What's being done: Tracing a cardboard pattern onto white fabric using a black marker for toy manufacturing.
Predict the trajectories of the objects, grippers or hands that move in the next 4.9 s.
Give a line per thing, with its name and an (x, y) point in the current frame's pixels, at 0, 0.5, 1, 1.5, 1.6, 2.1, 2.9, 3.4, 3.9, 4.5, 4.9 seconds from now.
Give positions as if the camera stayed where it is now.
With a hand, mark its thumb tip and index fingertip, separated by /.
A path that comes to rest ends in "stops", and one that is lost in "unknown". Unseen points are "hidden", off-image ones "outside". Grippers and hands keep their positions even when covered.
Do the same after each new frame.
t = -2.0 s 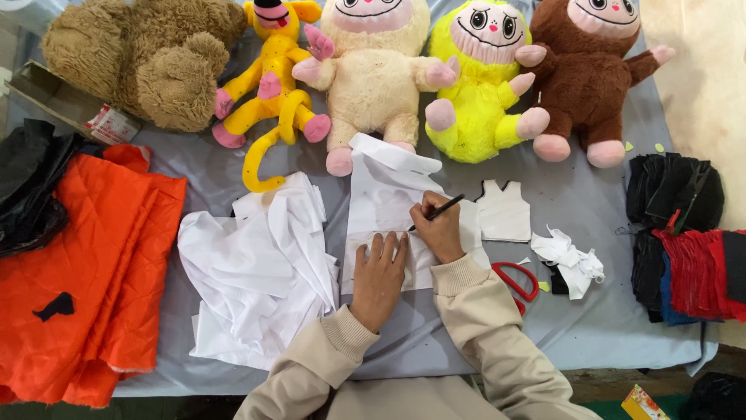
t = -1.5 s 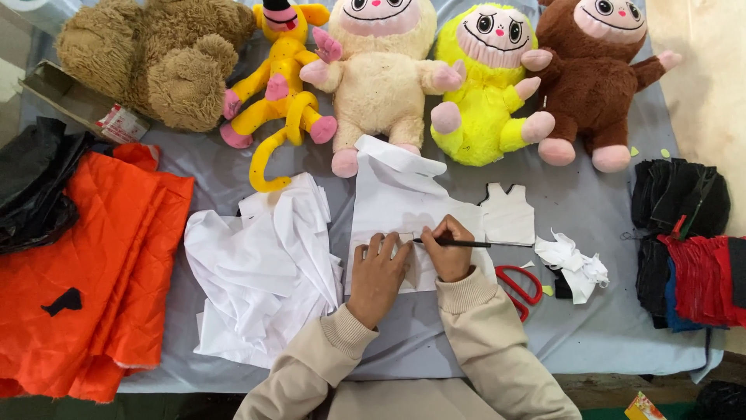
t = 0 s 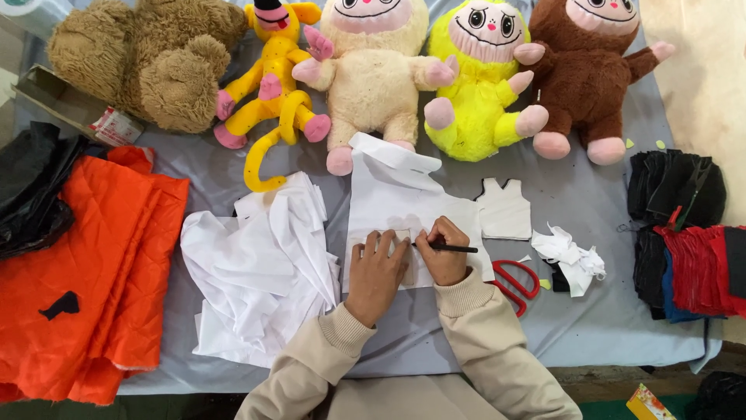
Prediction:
black marker: (445, 247) (445, 252) (445, 252) (444, 244) (444, 244) (445, 252) (446, 262) (446, 267) (447, 270) stops
right hand: (423, 231)/(432, 245) (423, 235)/(432, 248) (424, 236)/(432, 250) (421, 227)/(432, 241) (421, 229)/(432, 243) (423, 238)/(432, 251) (423, 248)/(432, 261) (423, 254)/(433, 267) (424, 259)/(433, 270) (423, 264)/(433, 275) (422, 266)/(432, 277)

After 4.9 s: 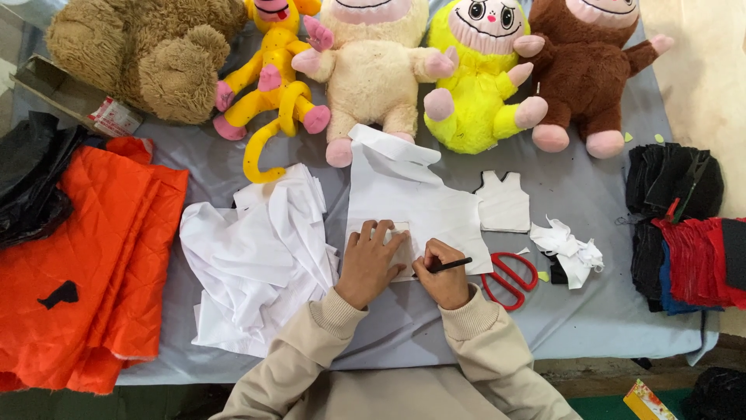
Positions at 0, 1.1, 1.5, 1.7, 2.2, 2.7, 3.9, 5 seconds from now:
black marker: (443, 267) (413, 284) (412, 286) (416, 285) (424, 285) (433, 284) (448, 280) (411, 207)
left hand: (399, 265)/(403, 240) (377, 272)/(398, 240) (377, 273)/(398, 239) (376, 274)/(397, 239) (375, 274)/(396, 240) (374, 275)/(395, 240) (370, 275)/(394, 240) (396, 269)/(402, 240)
right hand: (419, 258)/(429, 269) (381, 269)/(394, 277) (383, 270)/(395, 278) (387, 269)/(400, 277) (394, 269)/(407, 278) (401, 268)/(414, 278) (418, 266)/(430, 276) (371, 209)/(383, 211)

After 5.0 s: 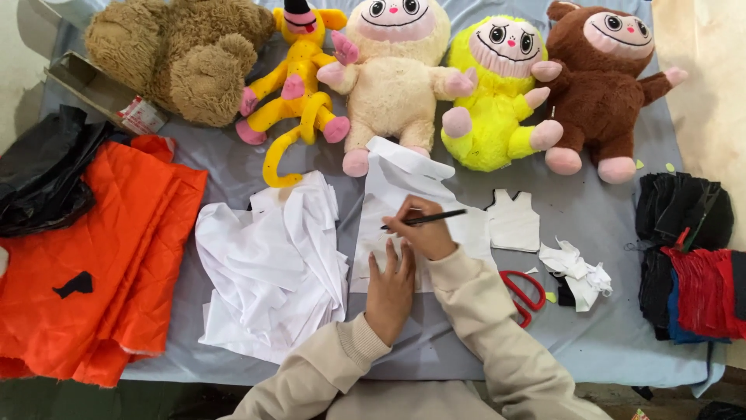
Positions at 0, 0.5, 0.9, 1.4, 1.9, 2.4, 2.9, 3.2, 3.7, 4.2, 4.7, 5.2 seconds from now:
black marker: (424, 219) (392, 223) (390, 217) (387, 231) (390, 232) (389, 233) (389, 232) (391, 231) (392, 228) (391, 224) (394, 221) (396, 217)
right hand: (384, 219)/(396, 222) (361, 226)/(376, 230) (360, 222)/(374, 227) (358, 226)/(370, 230) (364, 224)/(380, 233) (364, 223)/(380, 233) (366, 223)/(382, 232) (369, 223)/(384, 232) (371, 222)/(386, 231) (370, 221)/(387, 228) (371, 219)/(389, 226) (375, 216)/(392, 222)

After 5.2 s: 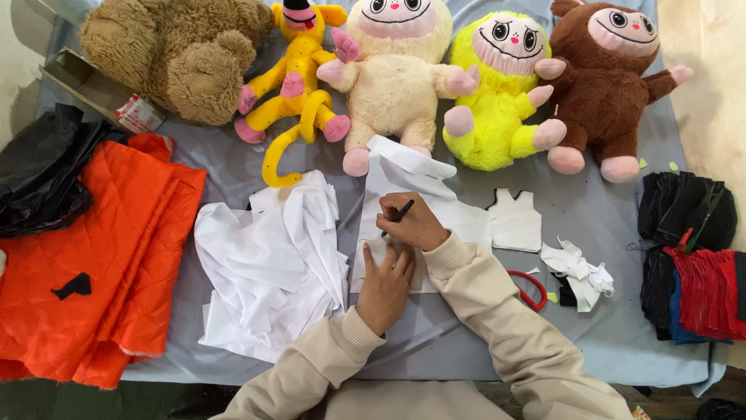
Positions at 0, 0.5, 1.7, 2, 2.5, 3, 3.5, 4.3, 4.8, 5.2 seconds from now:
black marker: (397, 217) (403, 213) (367, 221) (365, 222) (364, 222) (366, 222) (366, 219) (368, 218) (371, 220) (373, 231)
right hand: (376, 216)/(394, 222) (383, 212)/(399, 218) (350, 218)/(365, 231) (350, 219)/(364, 231) (349, 222)/(365, 231) (352, 219)/(364, 228) (355, 218)/(367, 226) (357, 214)/(366, 224) (358, 214)/(371, 224) (359, 230)/(372, 240)

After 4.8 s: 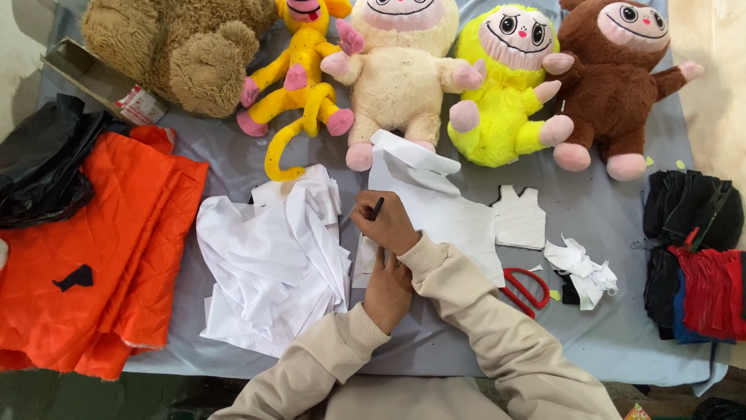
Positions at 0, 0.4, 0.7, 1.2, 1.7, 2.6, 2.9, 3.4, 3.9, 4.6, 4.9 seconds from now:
black marker: (373, 215) (374, 226) (374, 228) (372, 229) (365, 230) (362, 229) stops
left hand: (409, 276)/(419, 253) (410, 276)/(417, 261) (410, 278)/(415, 262) (410, 279)/(414, 267) (412, 276)/(417, 265) (414, 276)/(417, 261) (416, 275)/(418, 260) (415, 276)/(417, 265) (413, 276)/(415, 264) (414, 276)/(419, 257) (414, 276)/(418, 259)
right hand: (360, 209)/(373, 219) (360, 225)/(373, 235) (361, 227)/(373, 238) (359, 228)/(371, 239) (355, 226)/(367, 238) (352, 224)/(366, 235) (351, 223)/(364, 235) stops

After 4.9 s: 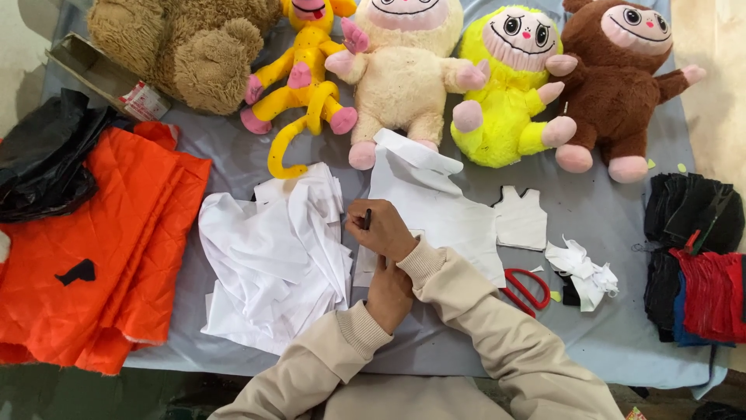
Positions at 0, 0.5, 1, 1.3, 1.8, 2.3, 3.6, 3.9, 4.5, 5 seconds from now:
black marker: (367, 222) (366, 222) (401, 200) (418, 204) (414, 208) (407, 218) (380, 245) (380, 244) (384, 240) (383, 238)
left hand: (416, 274)/(419, 257) (417, 273)/(420, 258) (412, 273)/(420, 247) (411, 272)/(417, 247) (411, 281)/(419, 257) (410, 291)/(418, 264) (407, 297)/(414, 275) (406, 297)/(414, 277) (407, 297)/(418, 274) (408, 297)/(418, 271)
right hand: (350, 217)/(365, 229) (351, 219)/(366, 231) (385, 180)/(380, 199) (417, 180)/(397, 194) (414, 186)/(395, 200) (400, 193)/(389, 218) (360, 239)/(380, 246) (361, 238)/(380, 245) (367, 235)/(383, 242) (369, 232)/(383, 240)

